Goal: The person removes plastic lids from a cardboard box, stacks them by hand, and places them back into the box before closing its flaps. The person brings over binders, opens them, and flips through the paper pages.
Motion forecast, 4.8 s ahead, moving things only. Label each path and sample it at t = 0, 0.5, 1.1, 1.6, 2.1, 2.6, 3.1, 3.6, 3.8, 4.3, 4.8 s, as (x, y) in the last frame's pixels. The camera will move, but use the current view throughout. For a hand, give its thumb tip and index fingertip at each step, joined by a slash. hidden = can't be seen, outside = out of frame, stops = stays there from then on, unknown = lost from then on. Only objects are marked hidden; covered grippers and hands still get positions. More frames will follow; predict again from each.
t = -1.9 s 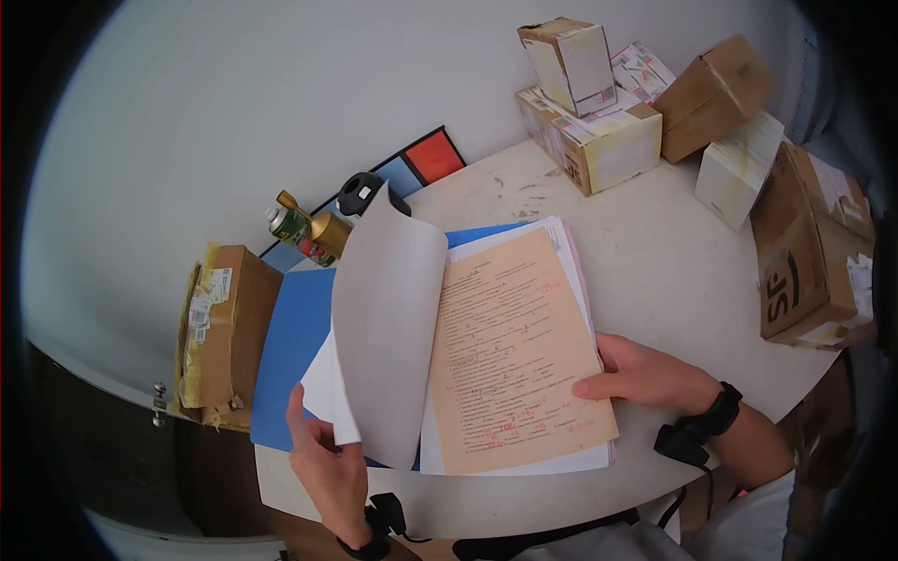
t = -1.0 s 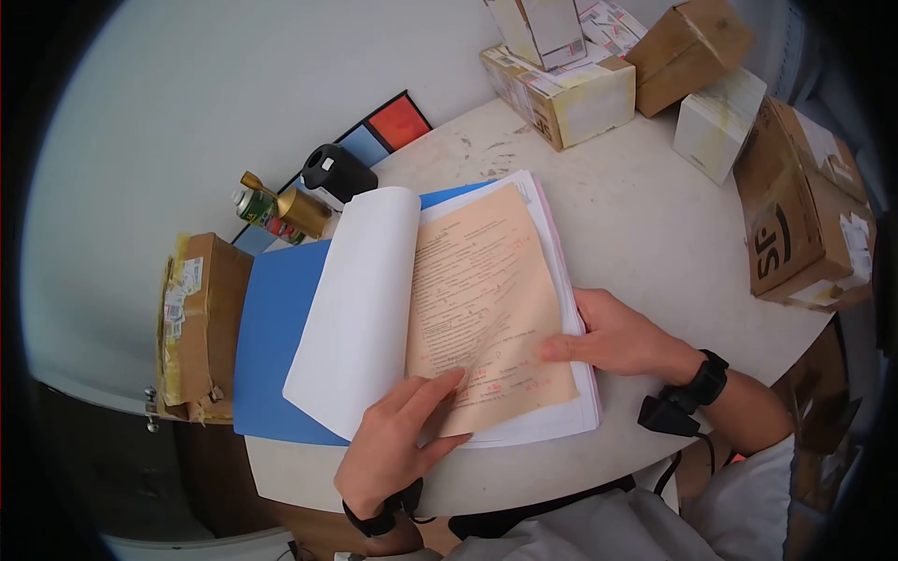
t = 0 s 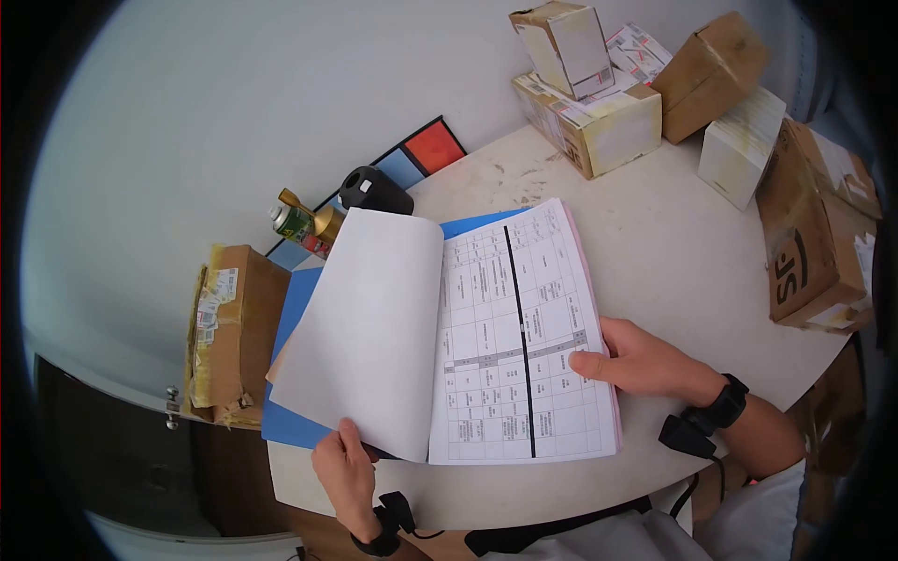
left hand: (347, 418)/(359, 450) (505, 448)/(495, 410) (447, 448)/(408, 399) (436, 430)/(418, 376) (511, 467)/(501, 409) (324, 425)/(283, 396) (512, 467)/(502, 401) (356, 435)/(309, 405) (506, 461)/(492, 405) (330, 425)/(281, 401) (463, 447)/(446, 392)
right hand: (569, 360)/(554, 337) (570, 384)/(551, 342) (574, 388)/(550, 345) (572, 375)/(558, 341) (572, 385)/(553, 345) (584, 389)/(554, 344) (566, 377)/(552, 343) (579, 391)/(551, 349) (568, 383)/(551, 347) (578, 390)/(552, 350) (566, 366)/(554, 342)

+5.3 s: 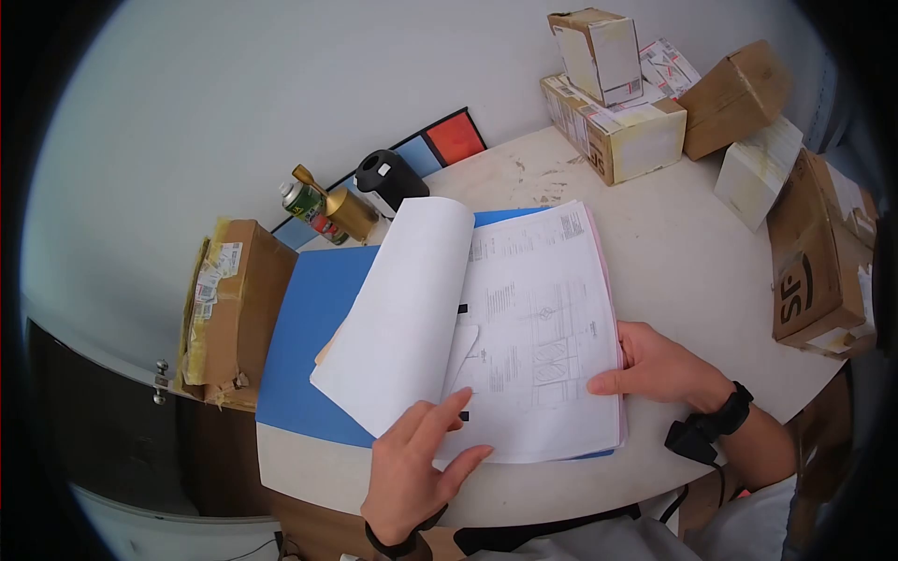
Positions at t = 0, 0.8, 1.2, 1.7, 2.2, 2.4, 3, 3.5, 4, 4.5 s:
left hand: (471, 439)/(445, 382) (381, 423)/(328, 385) (419, 414)/(405, 365) (519, 454)/(504, 383) (373, 420)/(316, 379) (517, 463)/(504, 389) (356, 420)/(304, 390) (389, 413)/(360, 371) (523, 463)/(510, 393) (443, 429)/(424, 380)

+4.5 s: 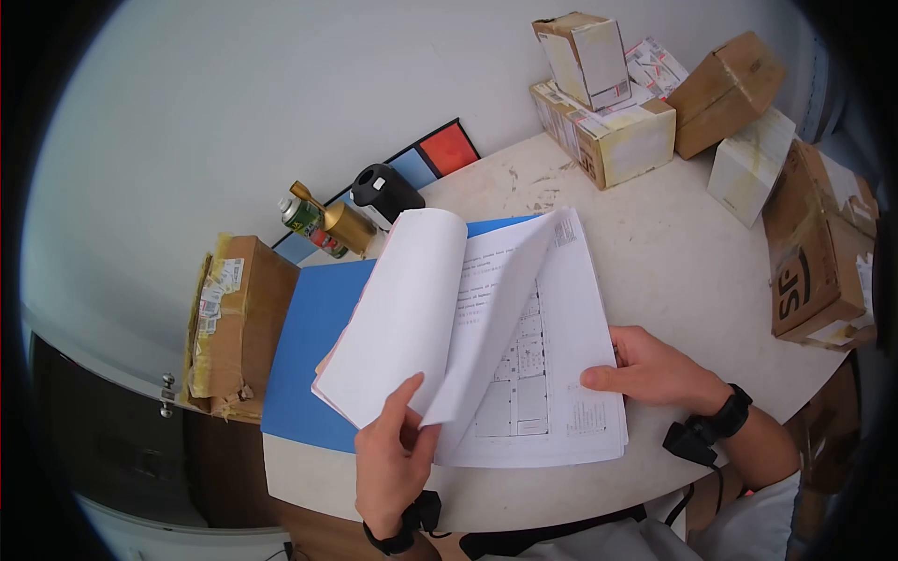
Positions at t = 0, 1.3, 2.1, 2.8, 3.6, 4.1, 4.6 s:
left hand: (442, 436)/(422, 389) (436, 448)/(375, 396) (332, 425)/(273, 402) (407, 420)/(380, 378) (531, 469)/(520, 393) (333, 424)/(281, 400) (369, 414)/(313, 374)
right hand: (581, 377)/(567, 351) (582, 389)/(569, 358) (590, 385)/(567, 351) (585, 371)/(573, 356) (576, 373)/(566, 368) (593, 373)/(575, 365) (604, 373)/(581, 353)

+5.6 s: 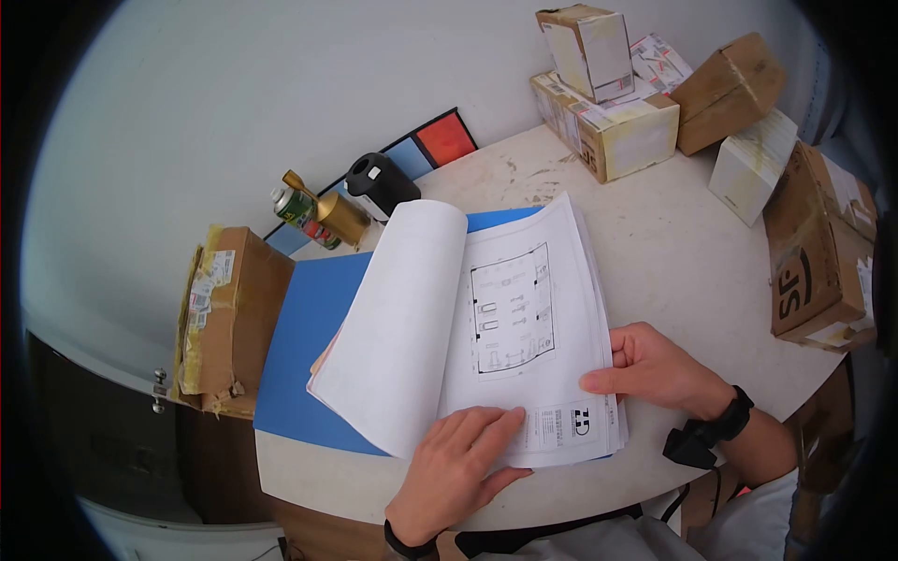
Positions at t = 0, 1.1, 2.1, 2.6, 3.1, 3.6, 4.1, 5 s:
left hand: (524, 471)/(518, 414) (444, 425)/(429, 389) (439, 441)/(416, 403) (531, 478)/(521, 413) (459, 441)/(441, 381) (518, 465)/(491, 401) (321, 413)/(269, 384) (454, 442)/(426, 396)
right hand: (584, 380)/(570, 370) (581, 375)/(574, 377) (614, 329)/(607, 314) (590, 390)/(558, 368) (568, 381)/(555, 367) (579, 398)/(556, 370) (592, 408)/(560, 377) (579, 400)/(556, 371)

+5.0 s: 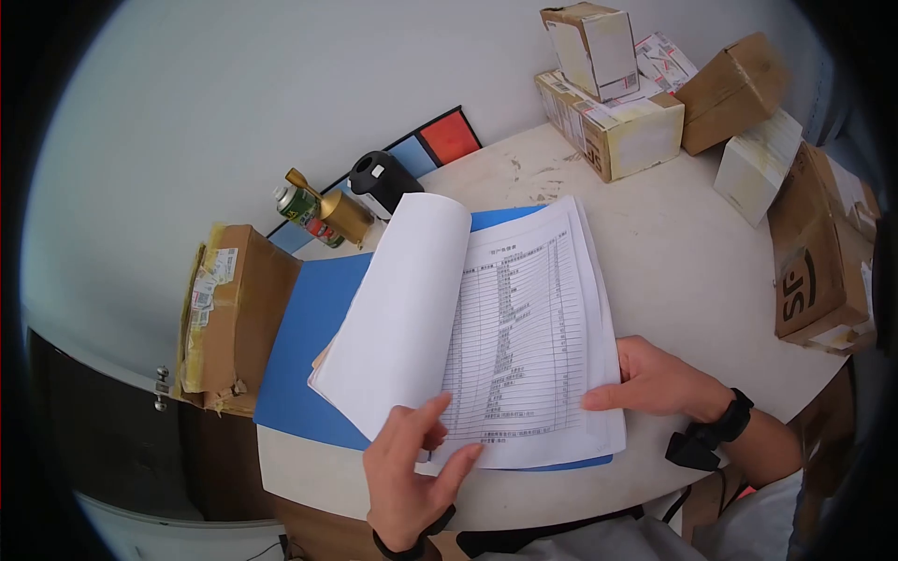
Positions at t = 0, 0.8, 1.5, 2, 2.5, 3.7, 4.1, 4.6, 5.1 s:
left hand: (457, 443)/(429, 396) (519, 467)/(485, 394) (493, 476)/(486, 397) (503, 463)/(511, 410) (429, 419)/(396, 370) (371, 432)/(297, 396) (511, 457)/(513, 391) (445, 459)/(385, 413) (496, 443)/(493, 377)
right hand: (584, 400)/(561, 371) (579, 396)/(560, 367) (581, 388)/(560, 366) (586, 367)/(565, 373) (606, 329)/(569, 375) (606, 334)/(566, 367) (611, 332)/(567, 370) (611, 332)/(568, 350) (612, 333)/(567, 353)

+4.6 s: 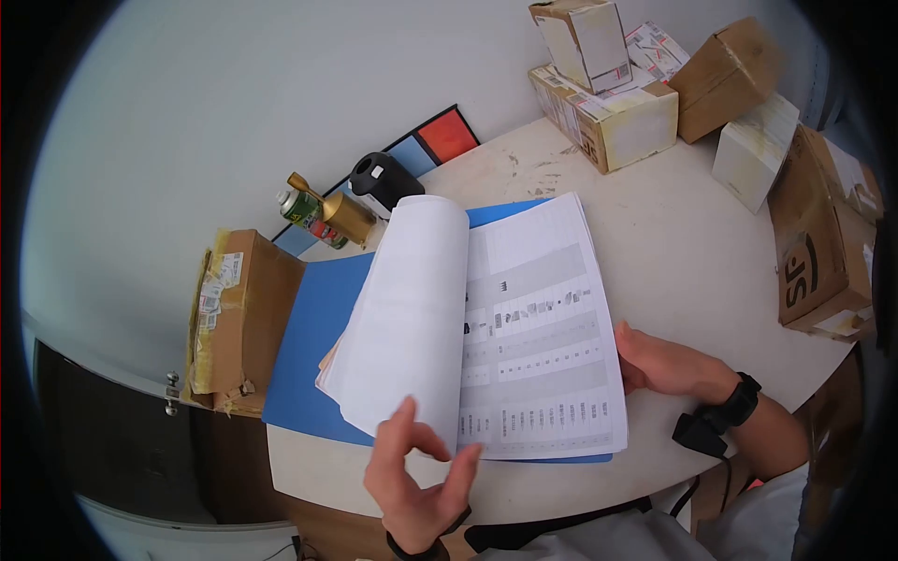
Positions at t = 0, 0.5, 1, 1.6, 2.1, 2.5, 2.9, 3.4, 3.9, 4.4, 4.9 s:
left hand: (446, 450)/(384, 405) (497, 434)/(491, 368) (539, 458)/(528, 383) (336, 414)/(273, 385) (529, 460)/(525, 382) (331, 413)/(269, 395) (535, 460)/(533, 387) (413, 412)/(380, 366) (535, 463)/(530, 388) (526, 466)/(517, 388) (362, 411)/(312, 374)

